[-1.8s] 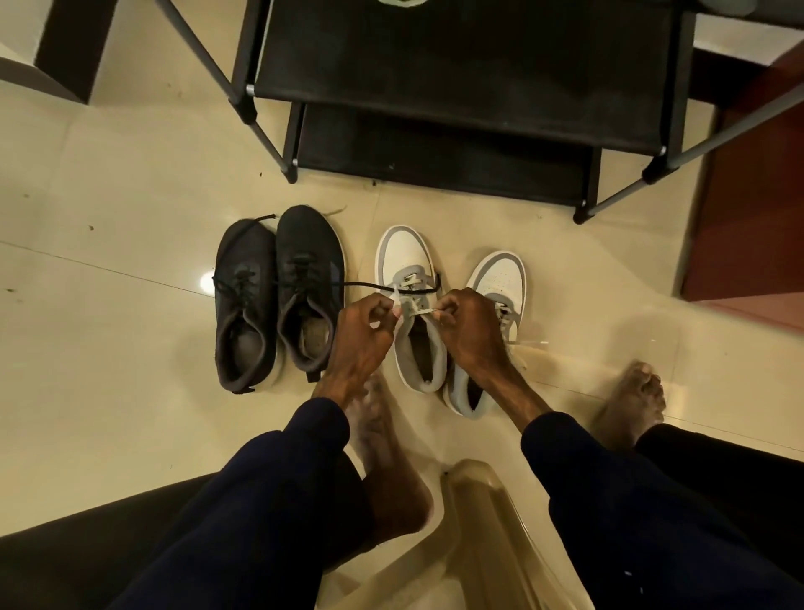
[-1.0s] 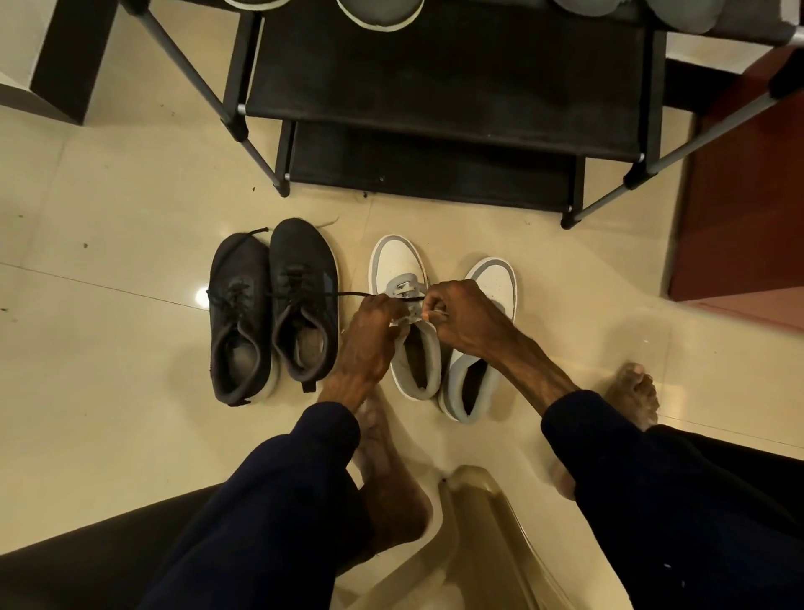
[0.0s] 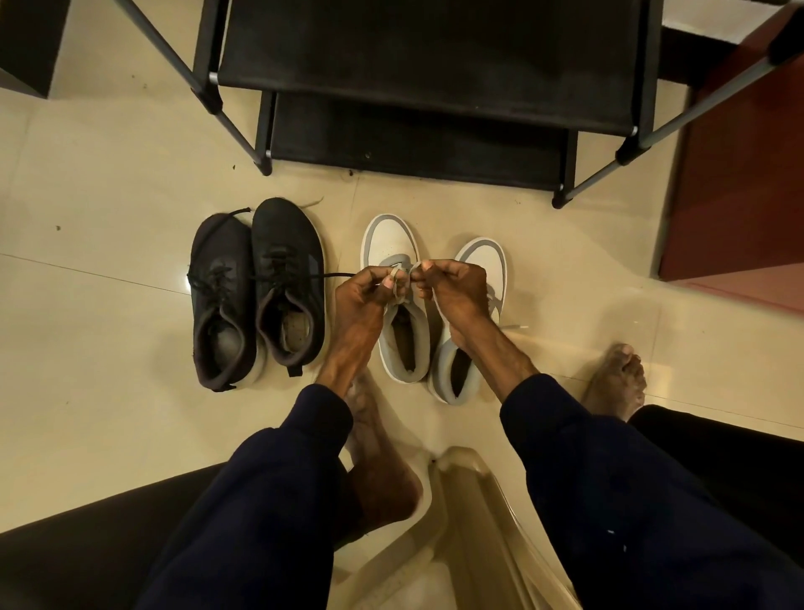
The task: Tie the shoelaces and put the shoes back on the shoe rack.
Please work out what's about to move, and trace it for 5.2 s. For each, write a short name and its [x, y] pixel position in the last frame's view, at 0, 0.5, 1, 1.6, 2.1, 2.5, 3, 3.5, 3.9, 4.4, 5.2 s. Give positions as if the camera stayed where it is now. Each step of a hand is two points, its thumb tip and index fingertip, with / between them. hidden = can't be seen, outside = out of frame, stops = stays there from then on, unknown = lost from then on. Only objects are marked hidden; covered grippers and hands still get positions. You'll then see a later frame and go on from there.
white and grey sneaker: [397, 298] [397, 297] [397, 298] [397, 299] [397, 299] [397, 299] [397, 299] [397, 297] [396, 298] [397, 295] [445, 232]
white and grey sneaker: [470, 321] [470, 321] [470, 321] [470, 321] [470, 321] [470, 321] [470, 321] [470, 321] [470, 321] [478, 323] [561, 261]
left hand: [394, 277]/[403, 274] [383, 264]/[391, 269] [391, 277]/[399, 269] [395, 281]/[391, 271] [390, 277]/[385, 283] [396, 275]/[392, 281] [391, 281]/[386, 288] [376, 281]/[374, 284] [366, 286]/[359, 294] [436, 376]/[419, 355] [436, 372]/[449, 350]
right hand: [426, 266]/[419, 269] [416, 267]/[406, 264] [413, 268]/[410, 263] [396, 279]/[403, 263] [395, 288]/[395, 272] [398, 283]/[402, 282] [403, 292]/[399, 281] [418, 296]/[416, 282] [449, 313]/[447, 300] [443, 402]/[458, 385] [533, 400]/[537, 371]

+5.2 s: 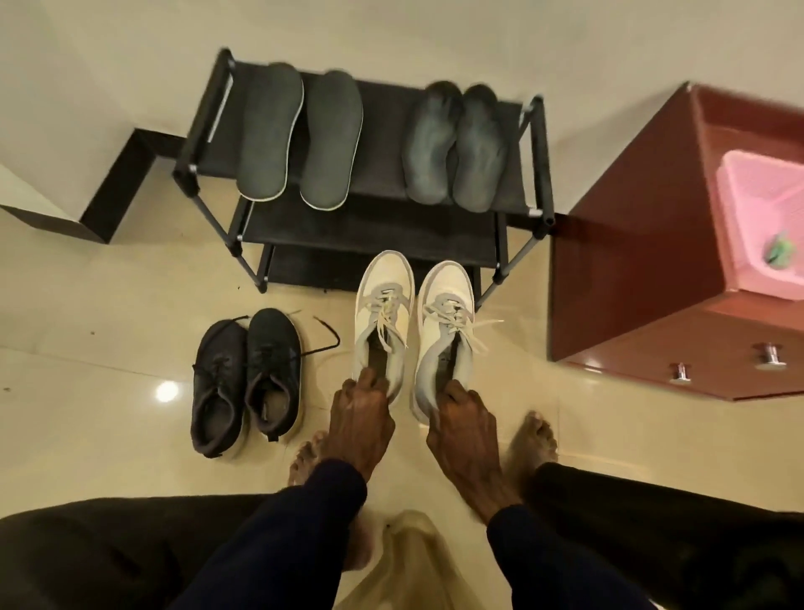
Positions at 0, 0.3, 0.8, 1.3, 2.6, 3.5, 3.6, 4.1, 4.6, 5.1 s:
white and grey sneaker: [382, 325] [395, 248] [397, 223] [399, 221] [396, 238] stops
white and grey sneaker: [443, 337] [452, 261] [460, 231] [456, 229] [462, 242] stops
black sneaker: [220, 387] [220, 387] [220, 387] [220, 387] [217, 378] [365, 382] stops
black sneaker: [274, 374] [274, 374] [274, 374] [274, 374] [279, 370] [412, 391] [412, 392] [413, 390] [416, 377] [417, 379]
left hand: [374, 415]/[383, 400] [397, 311]/[399, 305] [402, 257]/[400, 245] [405, 261]/[400, 224] [224, 421]/[208, 407] [394, 388]/[396, 381] [401, 387]/[405, 377] [406, 380]/[396, 388] [406, 352]/[414, 368] [405, 358]/[420, 373]
right hand: [440, 432]/[440, 410] [453, 330]/[455, 310] [464, 253]/[464, 246] [467, 267]/[464, 233] [292, 431]/[292, 418] [429, 412]/[423, 391] [424, 406]/[420, 388] [430, 390]/[442, 405] [443, 354]/[433, 359] [433, 373]/[426, 368]

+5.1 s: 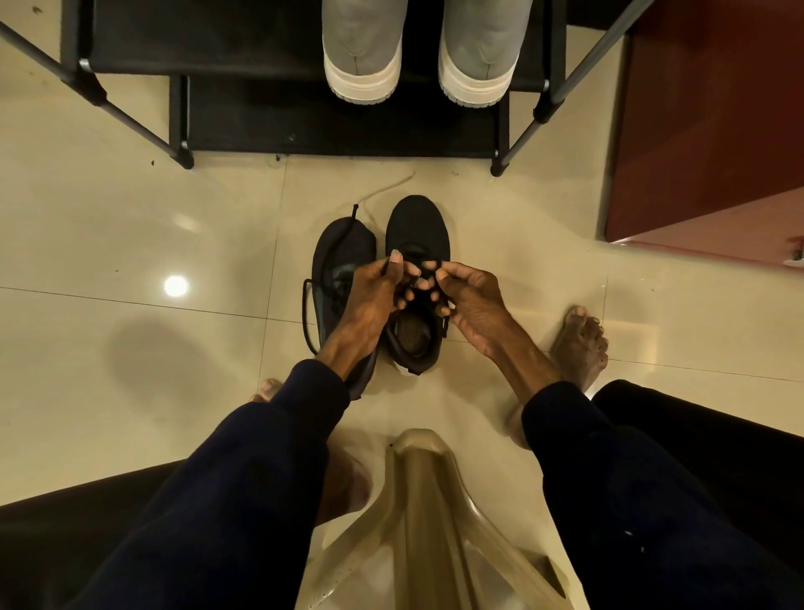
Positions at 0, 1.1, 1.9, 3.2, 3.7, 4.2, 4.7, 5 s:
black sneaker: [342, 299] [342, 299] [342, 299] [343, 308] [341, 311] [324, 306] [323, 296] [322, 291]
left hand: [396, 257]/[418, 278] [412, 267]/[408, 260] [409, 253]/[408, 264] [319, 305]/[330, 285] [312, 304]/[299, 292] [292, 272]/[309, 294] [292, 260]/[315, 273] [288, 252]/[308, 271]
right hand: [438, 275]/[427, 269] [419, 271]/[430, 246] [418, 281]/[418, 263] [369, 301]/[357, 286] [351, 301]/[314, 287] [337, 244]/[355, 275] [368, 239]/[354, 249] [363, 246]/[346, 249]

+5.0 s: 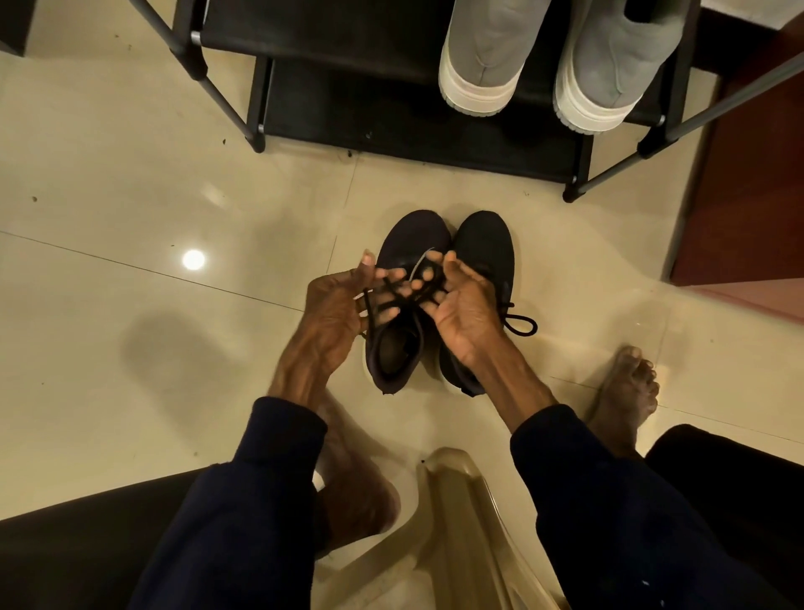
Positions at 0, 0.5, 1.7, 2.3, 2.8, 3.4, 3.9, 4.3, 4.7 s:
left hand: [371, 256]/[388, 279] [380, 263]/[399, 261] [399, 253]/[387, 259] [399, 249]/[383, 263] [395, 260]/[378, 270] [370, 261]/[363, 274] [383, 322]/[366, 326] [382, 349]/[364, 335] [373, 355]/[368, 347]
right hand: [440, 259]/[422, 259] [416, 265]/[416, 261] [410, 265]/[402, 264] [410, 278]/[410, 257] [399, 295]/[407, 278] [443, 307]/[449, 309] [476, 358]/[476, 334] [502, 343]/[504, 332] [479, 362]/[484, 363]

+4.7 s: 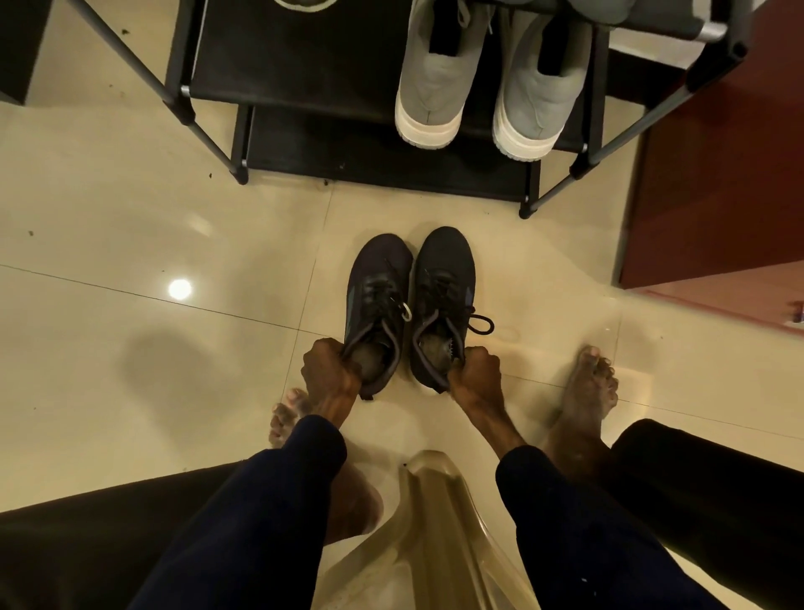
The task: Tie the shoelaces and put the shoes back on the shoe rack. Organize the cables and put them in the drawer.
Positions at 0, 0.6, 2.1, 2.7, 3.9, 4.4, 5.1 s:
black sneaker: [377, 314] [255, 232] [247, 113] stops
black sneaker: [442, 307] [339, 242] [353, 90] stops
left hand: [350, 361]/[346, 354] [198, 302]/[200, 299] [357, 58]/[371, 95] outside outside unknown
right hand: [450, 364]/[455, 365] [369, 303]/[360, 310] [467, 129]/[442, 139] outside outside unknown

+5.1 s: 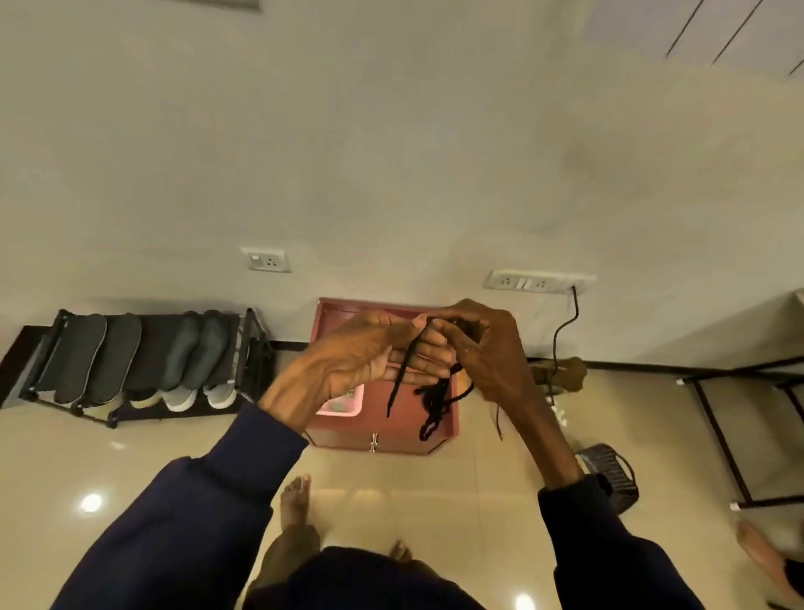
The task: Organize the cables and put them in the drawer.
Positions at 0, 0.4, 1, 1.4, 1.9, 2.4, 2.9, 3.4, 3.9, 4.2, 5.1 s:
black cord: [433, 384] [516, 252] [442, 49] outside [416, 80] [429, 152] [454, 136] [457, 171] [428, 131] [440, 181] [449, 268]
left hand: [429, 320]/[445, 340] [513, 58]/[543, 61] outside/[482, 38] outside [407, 36]/[437, 84] [434, 135]/[458, 162] [462, 97]/[497, 112] [453, 111]/[479, 186] [431, 109]/[458, 119] [434, 166]/[467, 190] [447, 256]/[472, 280]
right hand: [445, 316]/[432, 310] [490, 209]/[468, 219] outside [408, 18]/[382, 67] [424, 68]/[417, 92] [465, 106]/[456, 114] [446, 194]/[422, 210] [499, 133]/[490, 133] [428, 241]/[411, 247] [487, 165]/[475, 162] [491, 219]/[480, 226]

